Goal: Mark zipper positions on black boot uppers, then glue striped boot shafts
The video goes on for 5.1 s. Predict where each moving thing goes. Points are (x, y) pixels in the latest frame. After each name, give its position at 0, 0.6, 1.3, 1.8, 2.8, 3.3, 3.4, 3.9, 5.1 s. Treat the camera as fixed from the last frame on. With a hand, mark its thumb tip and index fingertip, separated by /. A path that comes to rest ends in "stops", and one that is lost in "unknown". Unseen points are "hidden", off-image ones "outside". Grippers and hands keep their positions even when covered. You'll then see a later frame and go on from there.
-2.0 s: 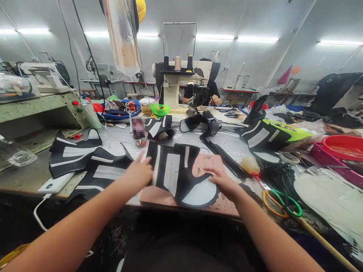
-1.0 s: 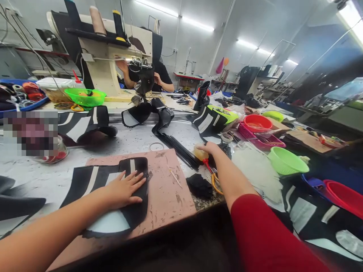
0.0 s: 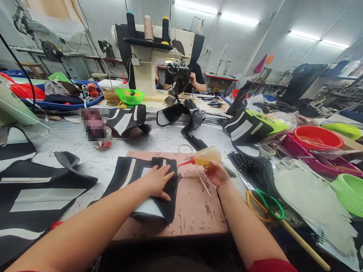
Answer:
black boot upper with white stripes: (142, 187) (143, 188) (143, 187) (143, 187) (145, 184) hidden hidden hidden (151, 196)
glue squeeze bottle with red nozzle: (205, 156) (196, 153) (198, 154) (199, 160) (203, 184) (200, 198) (203, 196) (205, 177) (282, 219)
left hand: (170, 201)/(173, 172) (170, 201)/(173, 172) (171, 202)/(174, 173) (171, 201)/(174, 172) (168, 210)/(175, 171) unknown
right hand: (209, 159)/(208, 156) (192, 157)/(198, 150) (194, 153)/(199, 151) (198, 160)/(203, 158) (202, 185)/(205, 180) (201, 198)/(204, 187) (202, 199)/(206, 187) (201, 180)/(212, 170) (280, 223)/(268, 203)

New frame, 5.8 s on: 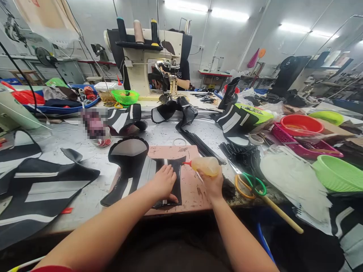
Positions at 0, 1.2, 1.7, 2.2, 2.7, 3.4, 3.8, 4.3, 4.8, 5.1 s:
black boot upper with white stripes: (142, 174) (143, 173) (144, 172) (144, 172) (144, 172) (144, 173) (145, 174) (146, 180) (141, 146) (127, 129)
glue squeeze bottle with red nozzle: (205, 165) (203, 169) (205, 170) (207, 180) (209, 184) (208, 185) (248, 169) (215, 146) (216, 152) (230, 140)
right hand: (197, 169)/(209, 167) (200, 173)/(207, 165) (203, 175)/(209, 167) (206, 186)/(210, 174) (209, 192)/(213, 179) (207, 192)/(211, 176) (249, 172)/(240, 161) (211, 146)/(217, 147) (211, 152)/(215, 148) (207, 166)/(207, 160)

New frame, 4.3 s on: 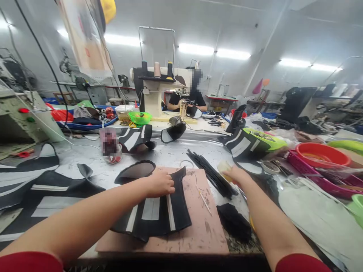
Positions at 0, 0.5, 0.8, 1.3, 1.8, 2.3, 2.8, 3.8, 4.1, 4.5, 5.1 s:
black boot upper with white stripes: (151, 204) (151, 166) (140, 147) (143, 152) (177, 158) stops
glue squeeze bottle with red nozzle: (226, 171) (228, 178) (235, 167) stops
white half-moon sheet: hidden hidden hidden hidden hidden hidden hidden (314, 199) (348, 186) outside outside
left hand: (168, 187)/(166, 191) (137, 147)/(135, 145) (125, 144)/(120, 143) (130, 150)/(126, 150) (261, 252)/(255, 243) (294, 255)/(290, 256) (313, 238)/(306, 234) (314, 237)/(298, 211) (315, 240)/(298, 212) (336, 220)/(318, 214) outside/(354, 241)
right hand: (222, 171)/(228, 172) (222, 178)/(226, 174) (219, 195)/(218, 187) (228, 271)/(220, 259) outside (357, 251)/(346, 246) (293, 203)/(297, 199) (357, 196)/(350, 200) outside outside outside/(358, 245)

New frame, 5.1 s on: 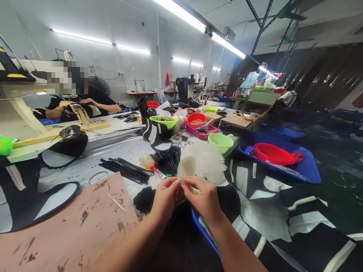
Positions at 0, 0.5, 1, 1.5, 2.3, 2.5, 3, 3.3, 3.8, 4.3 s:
white half-moon sheet: hidden hidden (224, 176) (167, 176) (169, 178) (169, 178) (169, 178) (169, 178) (169, 178) (171, 173)
white half-moon sheet: (187, 168) (178, 178) (150, 184) (103, 215) (109, 217) (109, 216) (63, 220) (89, 183) (97, 178) (97, 178)
white half-moon sheet: hidden hidden hidden hidden hidden hidden (149, 175) (123, 185) (126, 176) (126, 176)
left hand: (182, 180)/(181, 182) (177, 196)/(176, 197) (145, 192)/(142, 196) (83, 229)/(84, 226) (100, 235)/(98, 235) (94, 238)/(93, 239) (41, 233)/(37, 241) (75, 186)/(74, 178) (126, 160)/(129, 151) (161, 169)/(170, 164)
right hand: (186, 184)/(184, 182) (180, 198)/(177, 198) (224, 185)/(224, 186) (170, 170)/(168, 172) (100, 239)/(103, 245) (97, 241)/(102, 244) (150, 175)/(152, 177) (128, 175)/(127, 179) (192, 168)/(190, 165) (184, 167)/(184, 165)

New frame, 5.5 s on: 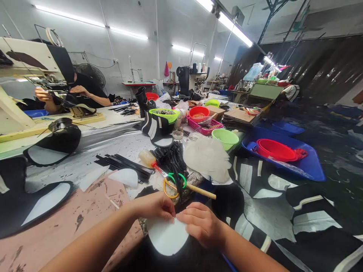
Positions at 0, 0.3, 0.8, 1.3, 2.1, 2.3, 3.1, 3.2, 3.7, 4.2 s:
white half-moon sheet: (168, 235) (174, 244) (160, 196) (174, 187) (175, 182) stops
white half-moon sheet: hidden hidden hidden hidden hidden hidden hidden (189, 159) (195, 154) (230, 143)
left hand: (174, 222)/(172, 222) (178, 214)/(175, 217) (150, 197)/(157, 190) (169, 179)/(177, 176) (182, 160)/(184, 161) (179, 156)/(183, 154) (181, 157)/(187, 154) (182, 157)/(188, 156) (190, 161)/(189, 161) (193, 159)/(192, 156)
right hand: (188, 229)/(186, 235) (198, 235)/(194, 243) (172, 179)/(175, 173) (197, 164)/(196, 165) (200, 160)/(201, 154) (191, 162)/(191, 157) (191, 154)/(190, 157) (192, 154)/(191, 156) (204, 151)/(205, 154) (224, 142)/(219, 145)

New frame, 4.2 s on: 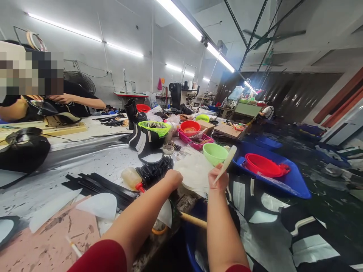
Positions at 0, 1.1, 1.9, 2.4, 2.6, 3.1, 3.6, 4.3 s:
white half-moon sheet: (226, 163) (197, 199) (177, 190) (185, 201) (189, 203) (191, 197) (160, 184) (185, 177)
white half-moon sheet: hidden hidden hidden hidden hidden hidden (228, 194) (218, 186)
left hand: (186, 180)/(185, 176) (187, 195)/(185, 192) (172, 195)/(172, 190) (183, 210)/(183, 199) (191, 214)/(187, 202) (186, 209)/(187, 199) (149, 185)/(150, 177) (183, 172)/(180, 171)
right hand: (219, 161)/(214, 164) (227, 202)/(223, 206) (189, 193)/(186, 188) (185, 210)/(180, 204) (192, 207)/(187, 206) (196, 205)/(192, 207) (241, 198)/(238, 199) (228, 201)/(222, 189)

